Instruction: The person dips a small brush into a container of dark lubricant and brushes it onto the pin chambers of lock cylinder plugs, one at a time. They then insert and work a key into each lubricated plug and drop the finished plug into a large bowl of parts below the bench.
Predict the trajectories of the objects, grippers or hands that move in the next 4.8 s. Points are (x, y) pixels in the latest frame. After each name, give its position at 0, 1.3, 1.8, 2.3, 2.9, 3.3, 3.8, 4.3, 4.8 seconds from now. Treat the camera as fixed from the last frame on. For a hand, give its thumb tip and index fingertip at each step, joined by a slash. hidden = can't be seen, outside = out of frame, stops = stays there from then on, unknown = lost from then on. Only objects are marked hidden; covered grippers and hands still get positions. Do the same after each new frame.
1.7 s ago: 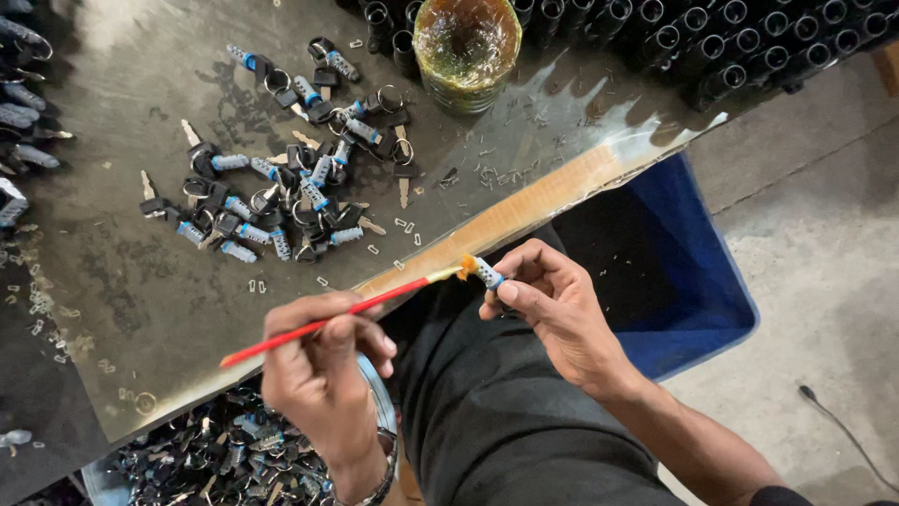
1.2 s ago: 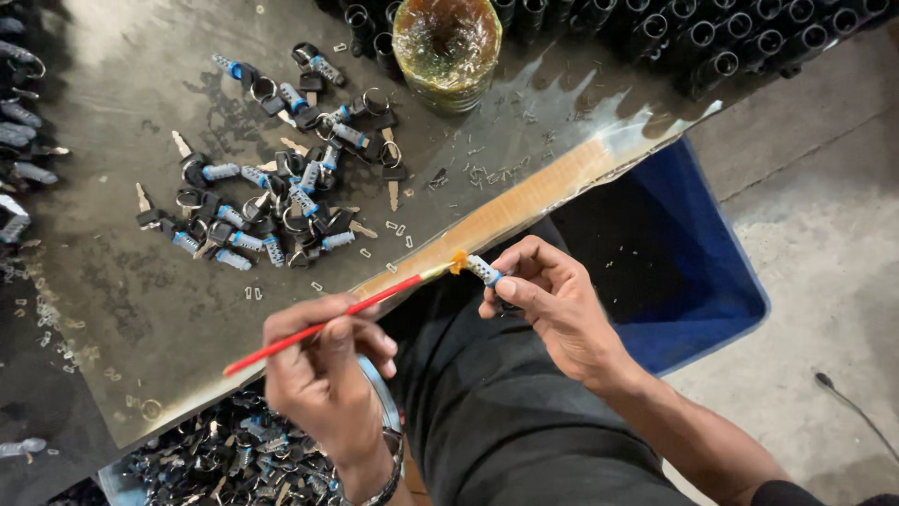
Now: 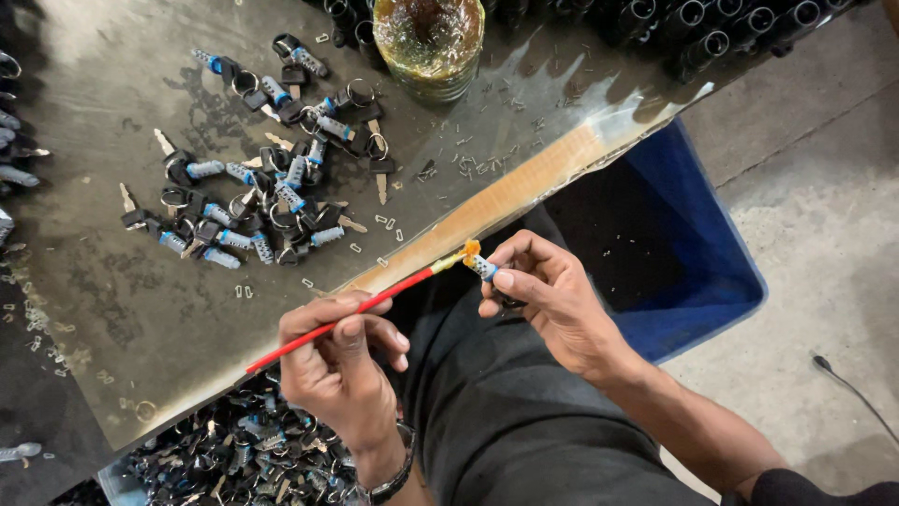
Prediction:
red-handled brush: (362, 308) (261, 107) (318, 68) stops
lock plug with keys: (339, 129) (339, 129) (339, 129) (374, 168) (508, 286) (499, 283) (491, 314) (487, 317) (487, 321)
left hand: (349, 310)/(348, 305) (247, 115)/(255, 114) (329, 202)/(321, 192) (380, 201)/(362, 185) (453, 250)/(439, 213) (440, 268)/(436, 254) (463, 327)/(457, 313) (473, 322)/(465, 311) (481, 326)/(467, 302)
right hand: (502, 274)/(495, 264) (493, 274)/(483, 263) (338, 477)/(302, 437) (441, 324)/(421, 317) (495, 288)/(480, 308) (507, 296)/(477, 282) (489, 344)/(494, 320) stops

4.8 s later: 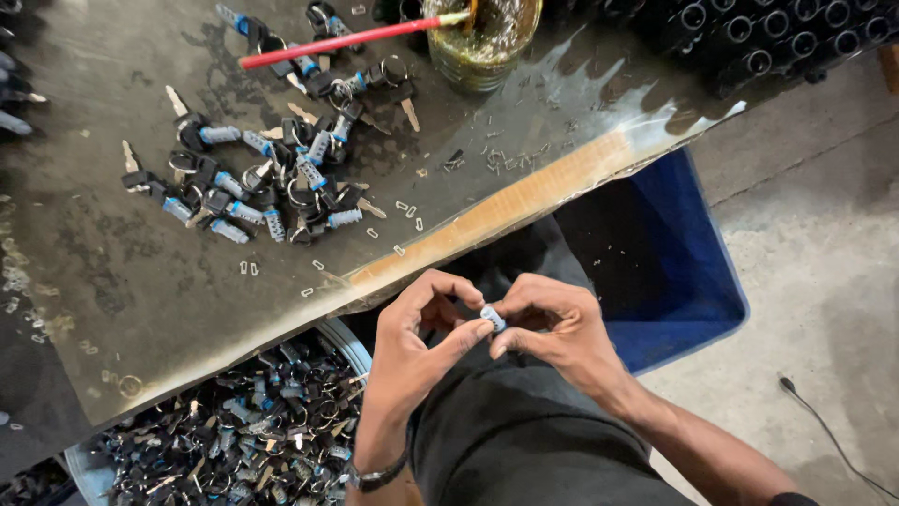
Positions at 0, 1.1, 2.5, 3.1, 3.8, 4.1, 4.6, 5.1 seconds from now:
red-handled brush: (360, 38) (260, 42) (365, 305) (374, 306) (388, 306) (359, 321) (364, 324) (355, 332)
lock plug with keys: (493, 319) (491, 294) (479, 294) (484, 289) (488, 294) stops
left hand: (487, 323)/(474, 298) (269, 12)/(276, 20) (346, 307)/(352, 302) (355, 311)/(357, 303) (352, 323)/(356, 314) (324, 337)/(328, 325) (328, 337)/(331, 327) (320, 345)/(322, 335)
right hand: (495, 344)/(498, 324) (493, 306)/(479, 291) (492, 301)/(491, 295) (496, 297)/(495, 291) (500, 301)/(499, 295) stops

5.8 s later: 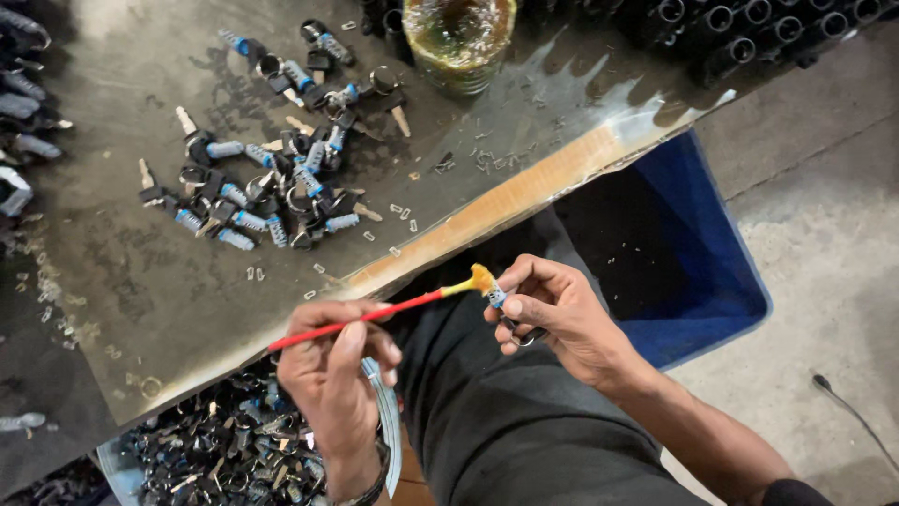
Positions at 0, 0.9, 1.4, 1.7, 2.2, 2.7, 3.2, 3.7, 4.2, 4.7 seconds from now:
red-handled brush: (382, 312) (290, 26) (342, 50) stops
lock plug with keys: (497, 298) (472, 284) hidden hidden hidden hidden hidden hidden hidden hidden
lock plug with keys: (308, 181) (308, 181) (308, 181) (354, 234) (431, 322) (490, 317) (541, 333) (522, 316) (512, 306) (511, 299)
left hand: (354, 324)/(350, 316) (294, 35)/(285, 24) (281, 208)/(270, 194) (351, 187)/(339, 179) (432, 360)/(427, 345) (471, 335)/(457, 332) (440, 305)/(430, 294) (425, 206)/(438, 167) (407, 185)/(426, 150) (424, 225)/(420, 191)
right hand: (507, 301)/(507, 294) (490, 297)/(469, 279) (319, 432)/(286, 385) (412, 362)/(392, 339) (460, 273)/(416, 318) (520, 321)/(501, 315) (535, 344)/(544, 314) (539, 314)/(509, 325) (526, 305)/(500, 317) (524, 302)/(495, 309)

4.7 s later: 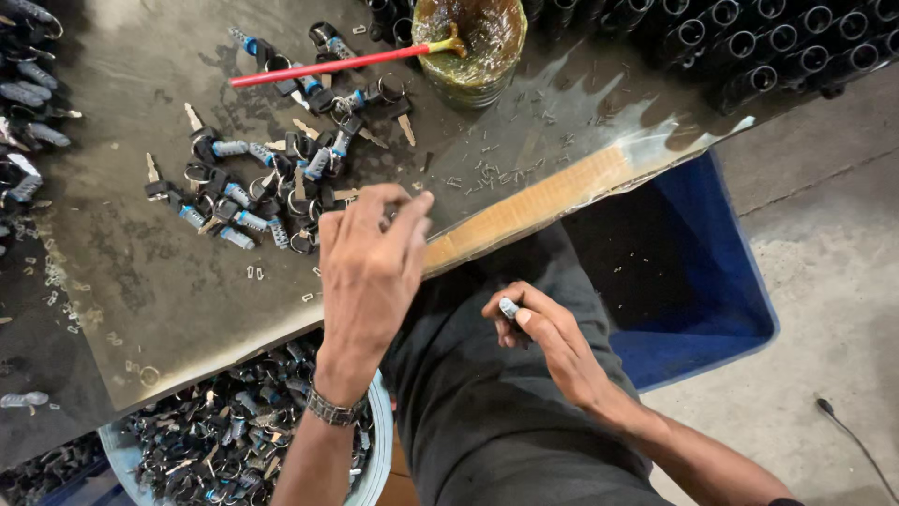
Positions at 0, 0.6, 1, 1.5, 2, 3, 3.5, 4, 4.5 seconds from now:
red-handled brush: (346, 63) (346, 63) (346, 63) (346, 63) (331, 87) (299, 139) (329, 307) (363, 317) (349, 316)
lock plug with keys: (510, 309) (502, 298) (506, 303) (490, 311) (487, 310) (504, 292) (493, 271) (491, 285) (487, 300)
left hand: (426, 231)/(424, 198) (473, 258)/(443, 211) (454, 294)/(452, 280) (466, 319)/(457, 307) (467, 319)/(458, 307) (275, 140)/(275, 125) (290, 323)/(292, 313) (324, 333)/(322, 319) (304, 330)/(308, 316)
right hand: (523, 313)/(494, 317) (505, 309)/(487, 293) (502, 331)/(512, 303) (511, 312)/(478, 306) (507, 317)/(476, 304) (516, 309)/(495, 288) (512, 286)/(503, 278) (511, 294)/(506, 290) (506, 302)/(501, 301)

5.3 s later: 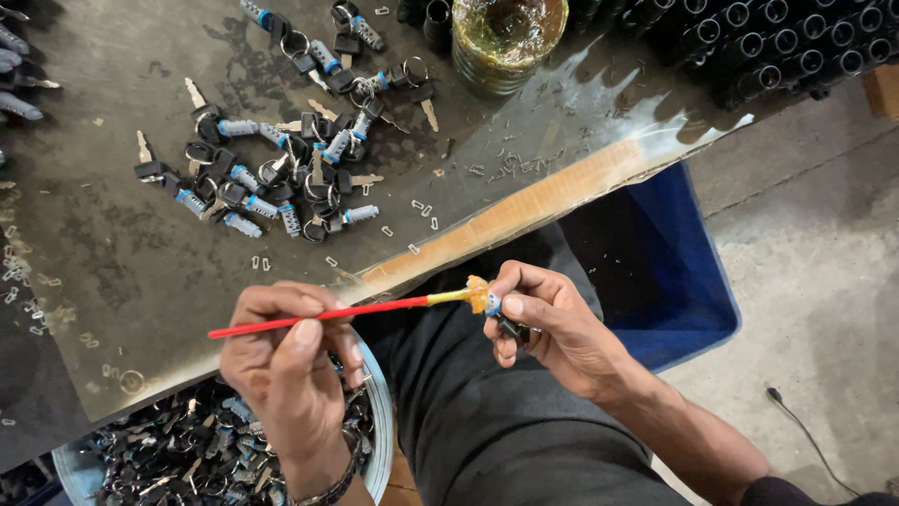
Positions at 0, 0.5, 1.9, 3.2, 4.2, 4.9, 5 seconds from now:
red-handled brush: (351, 312) (296, 204) (385, 18) stops
lock plug with keys: (490, 302) (489, 283) hidden hidden hidden hidden hidden
lock plug with keys: (360, 214) (360, 214) (479, 311) (534, 243) (506, 224) (518, 214) (517, 215)
left hand: (306, 324)/(306, 311) (243, 216)/(243, 208) (438, 235)/(449, 205) (451, 213)/(450, 199) (458, 233)/(449, 220) (451, 222)/(452, 191) (439, 228)/(446, 198)
right hand: (510, 297)/(504, 299) (509, 287)/(503, 285) (464, 313)/(440, 324) (497, 261)/(499, 252) (480, 227)/(477, 210) (487, 220)/(488, 208) (486, 219)/(487, 208)

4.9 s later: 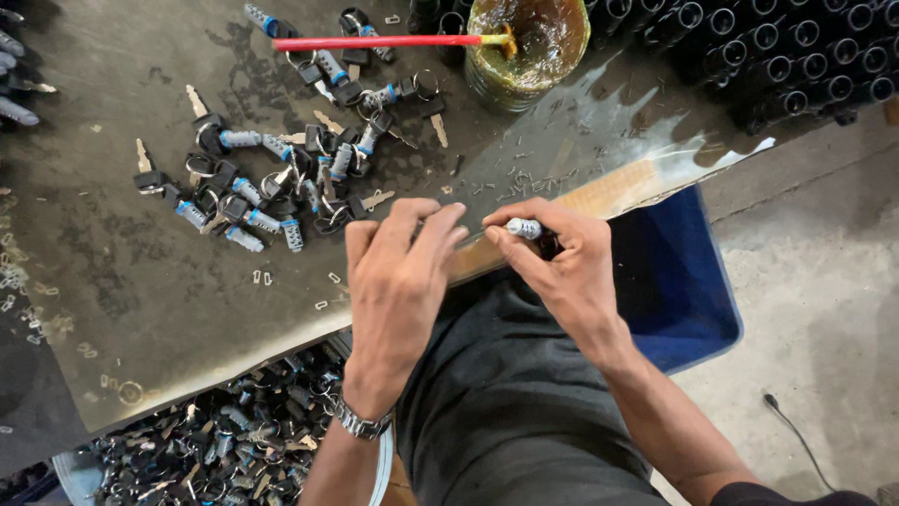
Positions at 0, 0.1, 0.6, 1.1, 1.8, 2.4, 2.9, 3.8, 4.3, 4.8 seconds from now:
lock plug with keys: (525, 228) (524, 228) (526, 229) (536, 233) (519, 232) (519, 276) (497, 298) (488, 314) stops
left hand: (457, 236)/(459, 205) (444, 242)/(453, 213) (467, 246)/(466, 219) (483, 246)/(478, 233) (416, 235)/(414, 239) (448, 315)/(440, 313) (469, 326)/(460, 312) (471, 326)/(463, 315) (469, 324)/(461, 313) (478, 326)/(465, 313)
right hand: (494, 233)/(495, 221) (492, 232)/(493, 221) (495, 233)/(493, 219) (504, 243)/(496, 237) (494, 235)/(499, 219) (544, 285)/(510, 272) (518, 311)/(500, 301) (500, 329)/(495, 316) (501, 330)/(496, 318) (511, 329)/(499, 325)

